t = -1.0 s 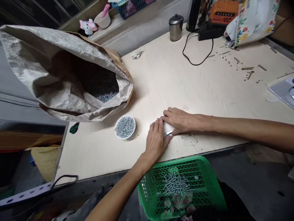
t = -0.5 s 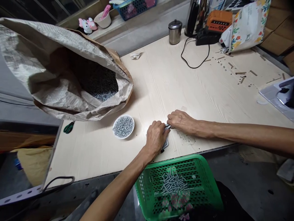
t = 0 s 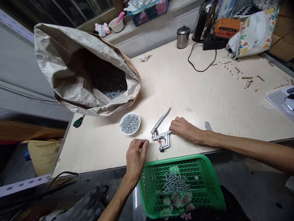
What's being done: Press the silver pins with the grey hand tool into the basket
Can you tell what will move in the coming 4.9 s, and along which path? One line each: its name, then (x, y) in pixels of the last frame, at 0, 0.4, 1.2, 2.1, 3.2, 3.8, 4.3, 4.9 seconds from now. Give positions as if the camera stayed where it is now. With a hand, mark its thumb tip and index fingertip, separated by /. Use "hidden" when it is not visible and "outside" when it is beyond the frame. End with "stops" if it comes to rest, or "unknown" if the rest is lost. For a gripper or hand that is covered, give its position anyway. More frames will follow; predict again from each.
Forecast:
grey hand press pliers: (163, 132) (163, 130) (167, 122) (166, 123) (165, 123) (169, 118) (169, 118) (163, 125)
silver pin: hidden hidden hidden hidden (131, 122) (150, 129) (144, 136) (158, 133)
left hand: (146, 141)/(148, 143) (151, 141)/(152, 146) (133, 131)/(136, 132) (123, 121)/(126, 123) (133, 121)/(132, 125) (154, 131)/(152, 132) (147, 136)/(144, 134) (160, 131)/(158, 133)
right hand: (171, 130)/(172, 132) (172, 130)/(172, 132) (175, 123)/(173, 124) (174, 123)/(173, 125) (173, 124)/(170, 121) (150, 126)/(149, 129) (134, 118)/(129, 118) (173, 125)/(173, 127)

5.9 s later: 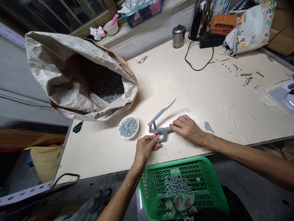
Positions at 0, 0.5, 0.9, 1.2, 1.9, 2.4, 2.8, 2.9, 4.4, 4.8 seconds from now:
grey hand press pliers: (162, 129) (162, 128) (164, 130) (164, 130) (168, 130) (162, 133) (160, 133) (159, 132) (163, 129) (170, 127)
silver pin: (157, 138) (158, 138) (159, 139) (159, 140) hidden hidden hidden hidden (145, 142) hidden
left hand: (161, 136)/(158, 138) (163, 136)/(160, 139) (162, 138)/(160, 141) (159, 139)/(159, 143) (170, 130)/(167, 128) (157, 130)/(157, 124) (154, 139)/(152, 144) (155, 140)/(154, 145) (144, 145)/(147, 141) (156, 142)/(158, 142)
right hand: (173, 127)/(171, 129) (172, 124)/(173, 127) (171, 133)/(163, 115) (171, 131)/(168, 120) (173, 125)/(173, 125) (172, 135)/(166, 125) (166, 135)/(167, 133) (165, 135)/(167, 133) (168, 111)/(165, 113) (174, 110)/(172, 112)

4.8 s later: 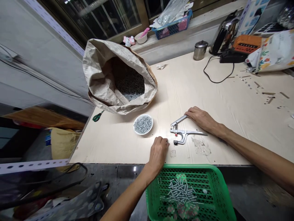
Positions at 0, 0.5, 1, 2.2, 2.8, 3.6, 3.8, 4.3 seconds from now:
grey hand press pliers: (182, 131) (182, 131) (182, 131) (180, 135) (181, 136) (184, 137) (186, 136) (187, 135)
silver pin: hidden hidden (149, 123) (174, 142) (174, 145) hidden hidden hidden
left hand: (167, 142)/(168, 143) (151, 134)/(151, 134) (151, 123)/(151, 127) (176, 141)/(174, 146) (176, 143)/(173, 149) (186, 142)/(184, 127) (184, 139)/(185, 125) (187, 137)/(185, 137)
right hand: (188, 115)/(185, 117) (188, 116)/(185, 118) (187, 119)/(184, 122) (190, 136)/(186, 138) (187, 141)/(181, 122) (185, 140)/(178, 123) (192, 141)/(186, 127) (191, 134)/(193, 135)

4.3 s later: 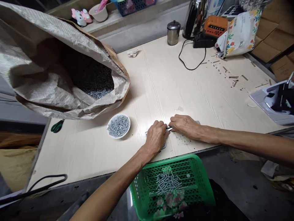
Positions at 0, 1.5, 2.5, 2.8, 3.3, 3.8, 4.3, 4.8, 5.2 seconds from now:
grey hand press pliers: (168, 130) (165, 116) (159, 124) (160, 124) (158, 123) (156, 125) stops
silver pin: hidden hidden hidden hidden (147, 132) (151, 133) (151, 135) (152, 137) (152, 137)
left hand: (169, 131)/(167, 132) (164, 153)/(166, 152) (114, 128)/(120, 128) (115, 126)/(119, 127) (148, 131)/(149, 132) (152, 132)/(151, 133) (152, 134)/(151, 137) (154, 135)/(151, 141) (155, 135)/(151, 140)
right hand: (172, 128)/(174, 129) (173, 118)/(171, 119) (168, 125)/(166, 125) (168, 125)/(166, 125) (165, 123)/(164, 125) (165, 125)/(163, 127) (164, 126)/(162, 128) (162, 130)/(159, 125) (166, 129)/(157, 113)

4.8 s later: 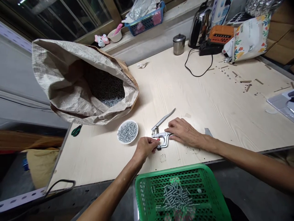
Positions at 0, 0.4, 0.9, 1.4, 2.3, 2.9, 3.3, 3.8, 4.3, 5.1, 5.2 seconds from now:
grey hand press pliers: (163, 133) (164, 133) (164, 133) (171, 129) (162, 133) (164, 132) (164, 133) (163, 132) (163, 133) (162, 136) (162, 136)
silver pin: hidden hidden hidden hidden hidden hidden hidden hidden (149, 140) (157, 147) (158, 147)
left hand: (161, 141)/(158, 147) (162, 141)/(158, 146) (161, 138)/(158, 137) (171, 131)/(170, 128) (154, 143)/(155, 153) (146, 154)/(148, 158) (125, 137)/(127, 137) (125, 129)/(128, 131) (147, 140)/(148, 140) (160, 145)/(157, 148) (161, 145)/(157, 150)
right hand: (169, 136)/(167, 131) (173, 136)/(164, 119) (173, 133)/(171, 126) (177, 125)/(177, 126) (170, 133)/(167, 133) (172, 132)/(169, 133) (171, 133)/(168, 134) (171, 133)/(167, 134) (171, 132)/(168, 133) (171, 135)/(167, 136) (170, 134)/(168, 136)

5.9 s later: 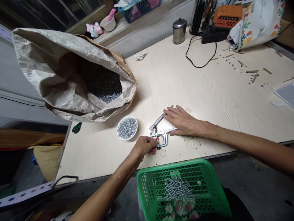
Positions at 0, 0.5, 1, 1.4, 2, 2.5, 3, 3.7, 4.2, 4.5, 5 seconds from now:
grey hand press pliers: (162, 131) (163, 132) (168, 130) (168, 131) (164, 125) (165, 124) (164, 127) (164, 124) (164, 124) (164, 124) (160, 133)
silver pin: hidden hidden hidden hidden hidden hidden hidden (142, 133) (141, 146) (132, 140) (143, 144)
left hand: (162, 141)/(157, 144) (159, 139)/(157, 145) (169, 132)/(167, 127) (168, 131)/(166, 123) (155, 143)/(155, 140) (147, 161)/(149, 154) (123, 127)/(127, 128) (144, 135)/(145, 135) (141, 145)/(141, 144) (133, 139)/(132, 139) (143, 144)/(142, 141)
right hand: (169, 134)/(162, 118) (170, 132)/(169, 122) (174, 129)/(173, 126) (173, 130)/(167, 124) (175, 125)/(173, 126) (175, 125)/(173, 125) (174, 126)/(172, 127) (140, 129)/(139, 130) (137, 140)/(139, 143) (134, 138)/(134, 140) (151, 128)/(153, 128)

